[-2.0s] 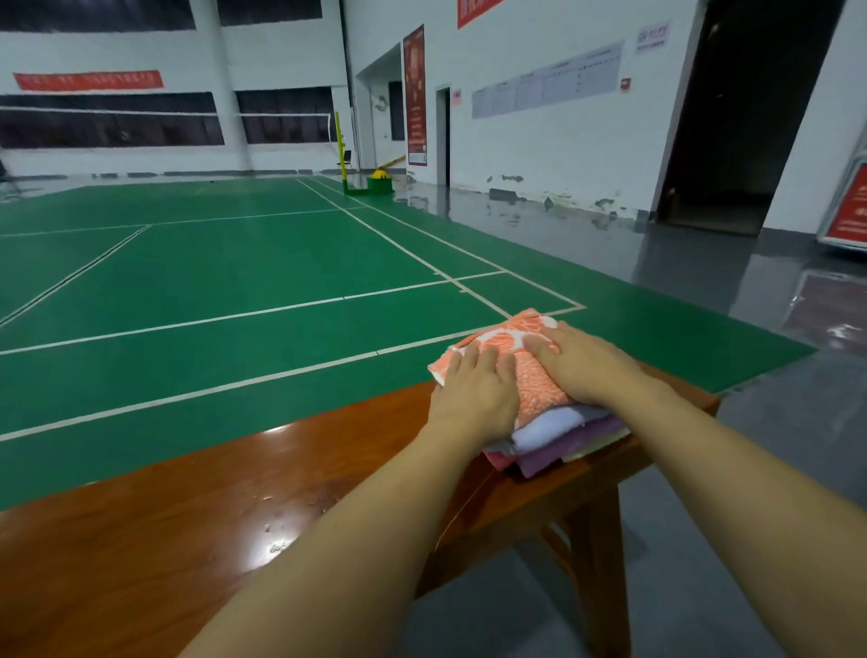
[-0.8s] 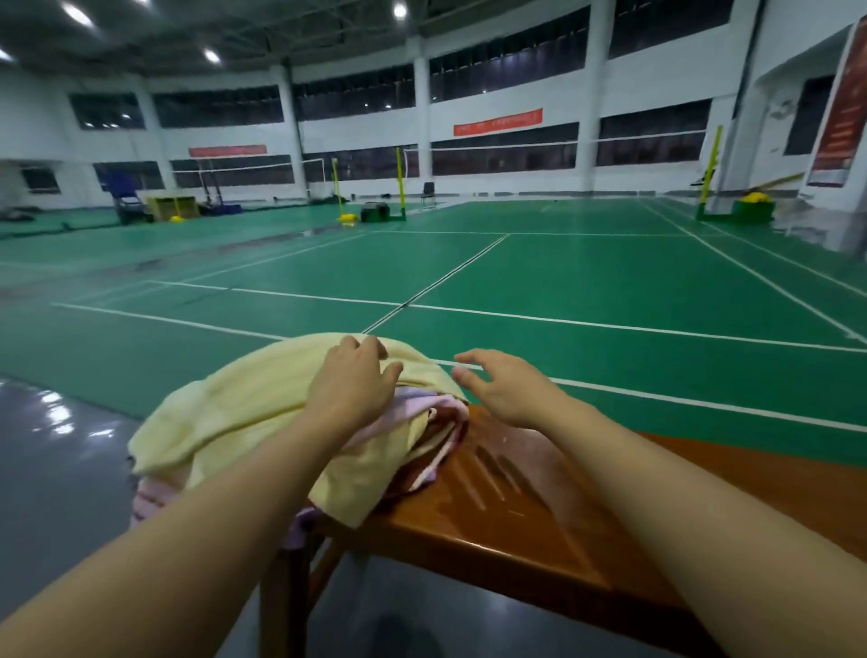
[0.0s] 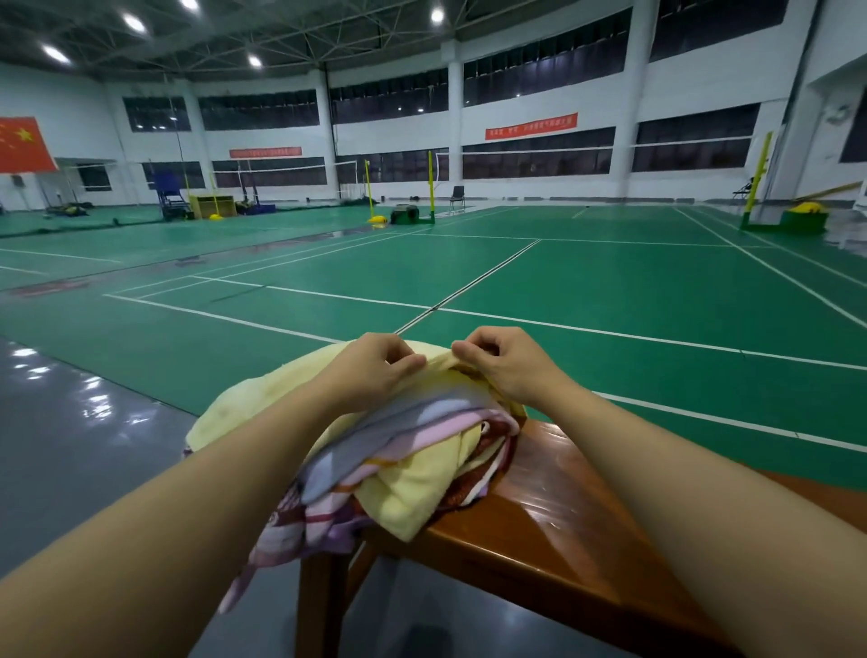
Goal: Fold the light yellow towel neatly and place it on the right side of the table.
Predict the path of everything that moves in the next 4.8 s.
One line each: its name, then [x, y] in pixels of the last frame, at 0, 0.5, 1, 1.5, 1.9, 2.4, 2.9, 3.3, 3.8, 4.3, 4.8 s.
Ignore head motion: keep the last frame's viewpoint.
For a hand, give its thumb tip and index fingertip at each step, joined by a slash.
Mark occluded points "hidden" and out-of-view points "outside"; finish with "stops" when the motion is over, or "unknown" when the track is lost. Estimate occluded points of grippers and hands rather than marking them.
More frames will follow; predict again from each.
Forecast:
light yellow towel: [325, 373] [492, 356] [729, 417] [815, 425] [807, 453] [801, 396] outside [798, 492] [775, 492] outside outside
left hand: [426, 354]/[414, 368] [455, 323]/[447, 347] [656, 312]/[637, 336] [615, 285]/[596, 313] [657, 360]/[605, 366] [604, 276]/[579, 283] [669, 118]/[616, 152] [591, 387]/[547, 384] [594, 401]/[572, 415] [642, 259]/[592, 282] [665, 87]/[585, 143]
right hand: [453, 345]/[461, 361] [585, 297]/[597, 328] outside outside outside outside outside outside outside outside unknown

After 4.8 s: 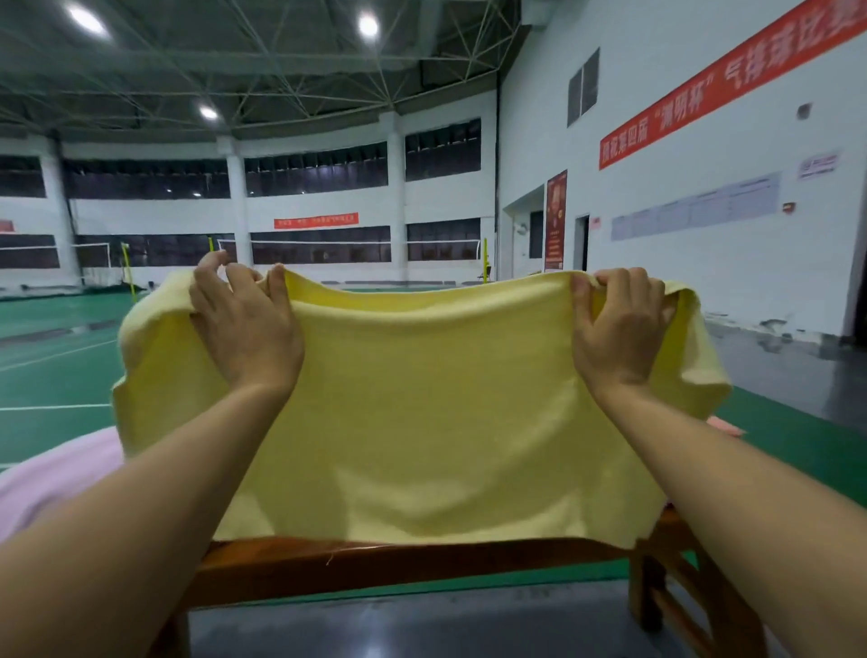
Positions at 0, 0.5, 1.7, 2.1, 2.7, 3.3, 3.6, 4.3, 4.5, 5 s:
light yellow towel: [433, 414] [425, 506] [435, 520] [439, 513] [449, 507] [446, 502] [445, 499] [440, 497] [443, 482] [438, 455]
left hand: [272, 265]/[252, 282] [312, 417]/[293, 425] [418, 447]/[408, 453] [437, 496]/[404, 487] [421, 492]/[422, 465] [429, 515]/[376, 527] [434, 513]/[383, 577] [421, 537]/[424, 543] [395, 489]/[384, 506] [349, 371]/[343, 367]
right hand: [586, 274]/[598, 287] [510, 404]/[521, 412] [465, 440]/[468, 448] [428, 444]/[442, 446] [465, 450]/[477, 447] [454, 442]/[459, 437] [457, 431]/[458, 438] [461, 428]/[459, 421] [473, 408]/[473, 399] [510, 372]/[517, 370]

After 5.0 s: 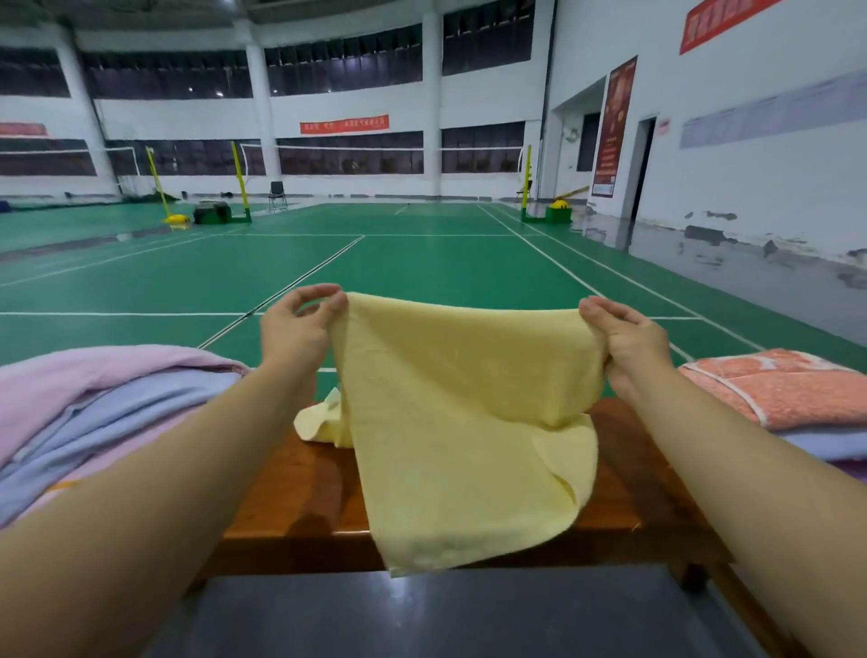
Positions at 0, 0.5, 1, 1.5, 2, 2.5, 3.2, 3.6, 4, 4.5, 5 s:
light yellow towel: [467, 414] [464, 312] [475, 270] [465, 458] [468, 493] [467, 488] [467, 491] [473, 479] [464, 439] [453, 408] [456, 474]
left hand: [347, 294]/[339, 289] [339, 193]/[337, 171] [327, 110]/[307, 57] [366, 336]/[362, 309] [389, 402]/[373, 397] [381, 398]/[351, 363] [377, 460]/[345, 477] [365, 393]/[335, 376] [357, 375]/[336, 352] [343, 324]/[315, 265] [406, 412]/[371, 400]
right hand: [576, 305]/[586, 302] [622, 204]/[632, 191] [624, 168]/[684, 106] [546, 343]/[559, 298] [524, 394]/[536, 378] [531, 386]/[555, 385] [546, 450]/[585, 465] [561, 393]/[604, 374] [568, 362]/[579, 349] [546, 352]/[575, 306] [501, 414]/[504, 413]

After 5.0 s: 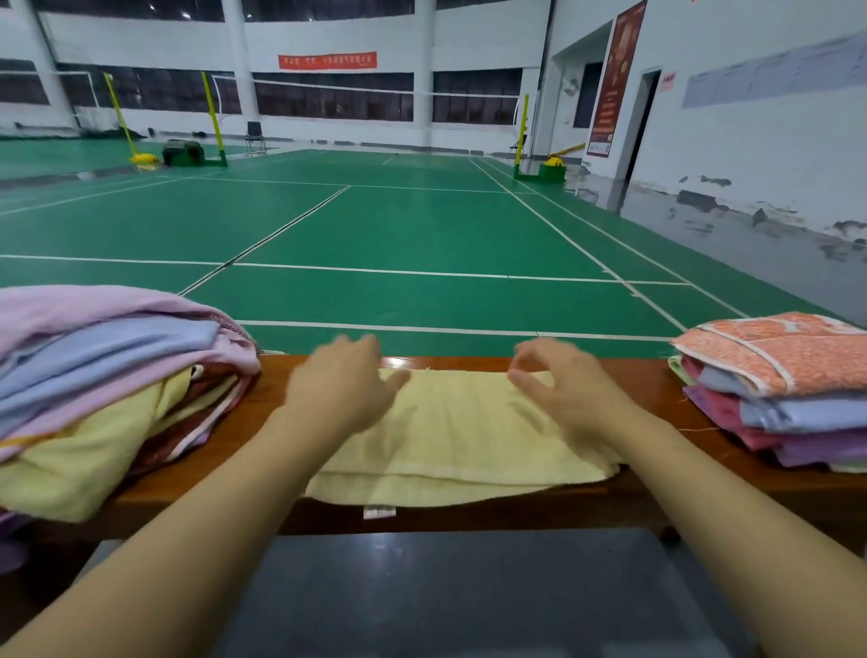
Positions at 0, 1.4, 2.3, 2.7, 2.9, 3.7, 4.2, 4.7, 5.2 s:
light yellow towel: [461, 434] [447, 447] [440, 409] [459, 353] [459, 378] [459, 426] [464, 416] [497, 395] [797, 298]
left hand: [409, 369]/[369, 354] [421, 382]/[356, 367] [405, 307]/[375, 295] [415, 309]/[388, 241] [410, 315]/[382, 250] [434, 415]/[445, 403] [429, 372]/[385, 389] [470, 345]/[448, 367] [741, 269]/[722, 285]
right hand: [511, 373]/[513, 372] [484, 395]/[503, 415] [507, 314]/[508, 343] [496, 324]/[526, 278] [494, 332]/[517, 297] [477, 400]/[478, 402] [492, 376]/[526, 406] [524, 347]/[539, 358] [820, 240]/[829, 263]

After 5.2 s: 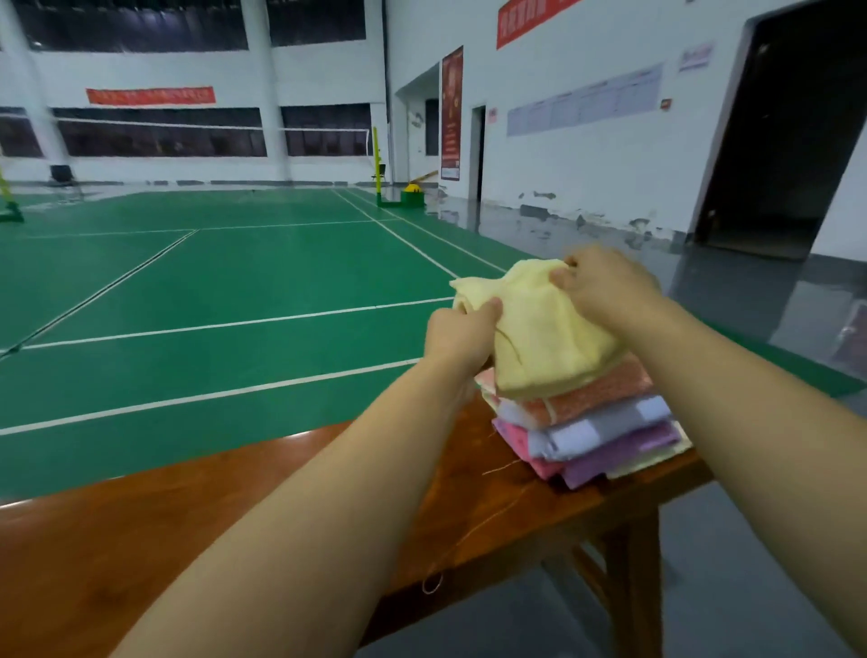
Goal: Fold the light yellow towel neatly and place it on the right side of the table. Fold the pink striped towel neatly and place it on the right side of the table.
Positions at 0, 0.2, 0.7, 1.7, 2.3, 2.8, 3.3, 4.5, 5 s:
light yellow towel: [545, 330] [579, 367] [584, 379] hidden hidden hidden [365, 476] stops
pink striped towel: hidden hidden hidden hidden hidden hidden outside [104, 550] [68, 575]
left hand: [498, 307]/[488, 323] [533, 352]/[511, 362] [556, 352]/[533, 348] outside outside outside outside [61, 440]/[66, 462] [102, 435]/[121, 403]
right hand: [559, 269]/[570, 287] [583, 312]/[604, 313] [574, 338]/[571, 339] outside outside outside outside/[132, 423] [298, 374]/[356, 361] [165, 399]/[182, 401]

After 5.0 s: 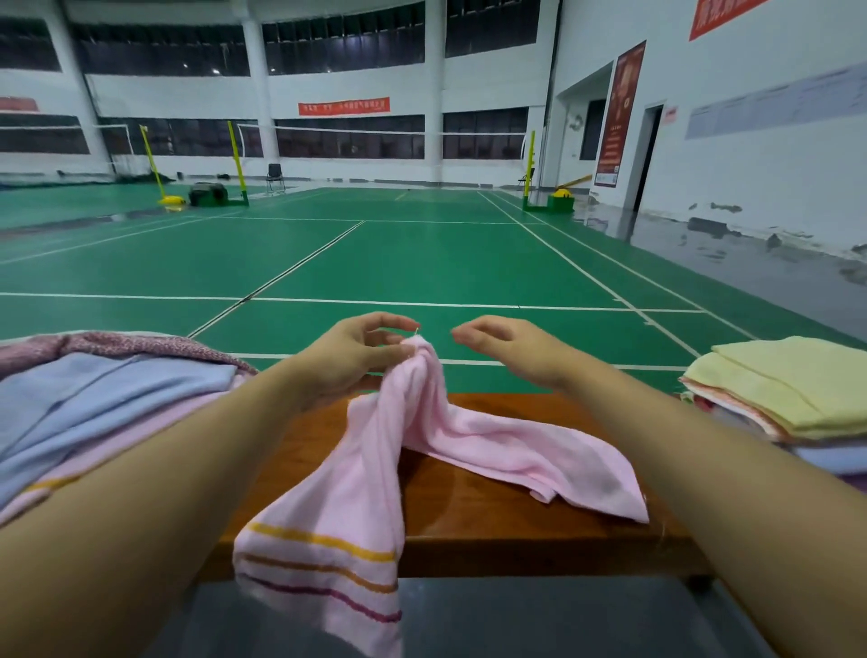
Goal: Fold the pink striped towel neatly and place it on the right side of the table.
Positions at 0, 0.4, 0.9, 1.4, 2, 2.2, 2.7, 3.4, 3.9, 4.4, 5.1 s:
pink striped towel: [406, 434] [407, 432] [425, 459] [433, 433] [433, 409] [432, 405] [424, 395] [435, 365] [450, 353] [477, 301] [514, 469]
left hand: [411, 351]/[418, 332] [394, 339]/[409, 346] [423, 391]/[416, 382] [402, 455]/[389, 460] [385, 305]/[394, 307] [406, 300]/[405, 329] [341, 311]/[301, 341] [329, 265]/[300, 296] [309, 210]/[258, 234] [348, 124]/[206, 156] [377, 259]/[247, 251]
right hand: [456, 333]/[452, 340] [411, 355]/[434, 375] [452, 357]/[463, 376] [490, 448]/[498, 445] [475, 377]/[502, 383] [499, 337]/[540, 351] [562, 325]/[576, 346] [615, 249]/[604, 281] [627, 224]/[685, 254] [731, 144]/[822, 172] [642, 273]/[732, 280]

